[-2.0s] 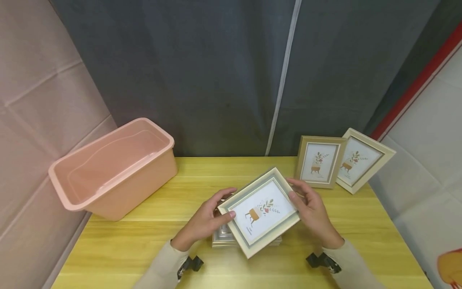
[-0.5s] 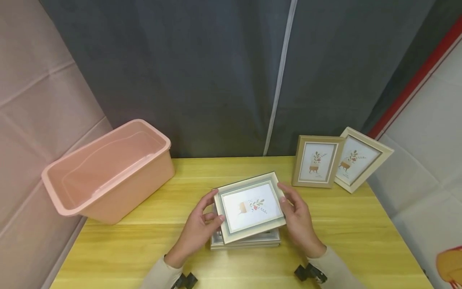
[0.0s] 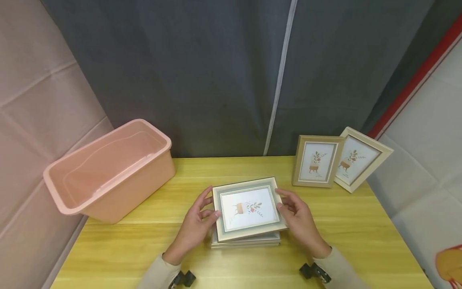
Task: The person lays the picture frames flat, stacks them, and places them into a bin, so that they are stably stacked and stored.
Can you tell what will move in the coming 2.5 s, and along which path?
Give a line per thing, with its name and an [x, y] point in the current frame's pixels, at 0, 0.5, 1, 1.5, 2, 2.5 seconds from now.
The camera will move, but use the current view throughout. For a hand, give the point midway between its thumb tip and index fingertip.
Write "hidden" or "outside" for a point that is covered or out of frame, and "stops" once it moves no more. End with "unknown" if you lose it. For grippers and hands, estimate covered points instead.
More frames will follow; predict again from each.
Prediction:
right hand: [277, 199] [275, 205] [273, 206] [271, 210] [275, 204] [287, 185]

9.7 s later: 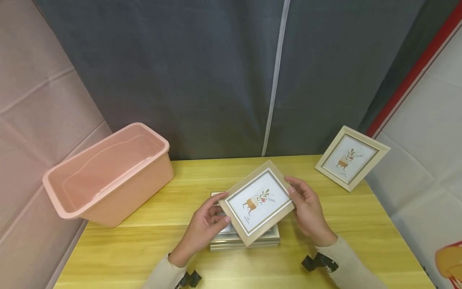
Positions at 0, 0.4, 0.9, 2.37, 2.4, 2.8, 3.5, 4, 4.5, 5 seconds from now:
tan wooden picture frame: [259, 202] [256, 200] [252, 201] [244, 213] stops
left hand: [228, 208] [227, 207] [221, 203] [212, 205] stops
right hand: [289, 184] [286, 185] [283, 189] [272, 207] [273, 207] [273, 209] [272, 208] [279, 205] [288, 196] [305, 179]

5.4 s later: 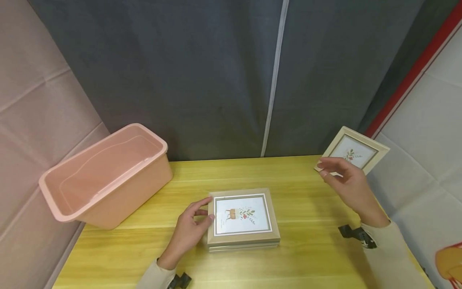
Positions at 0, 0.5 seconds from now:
right hand: [322, 168] [341, 156]

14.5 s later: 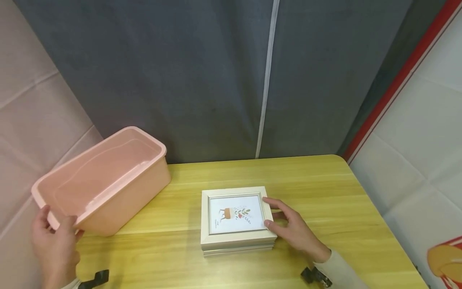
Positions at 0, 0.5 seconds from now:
pink plastic bin: [104, 180] [119, 179]
left hand: [57, 211] [75, 210]

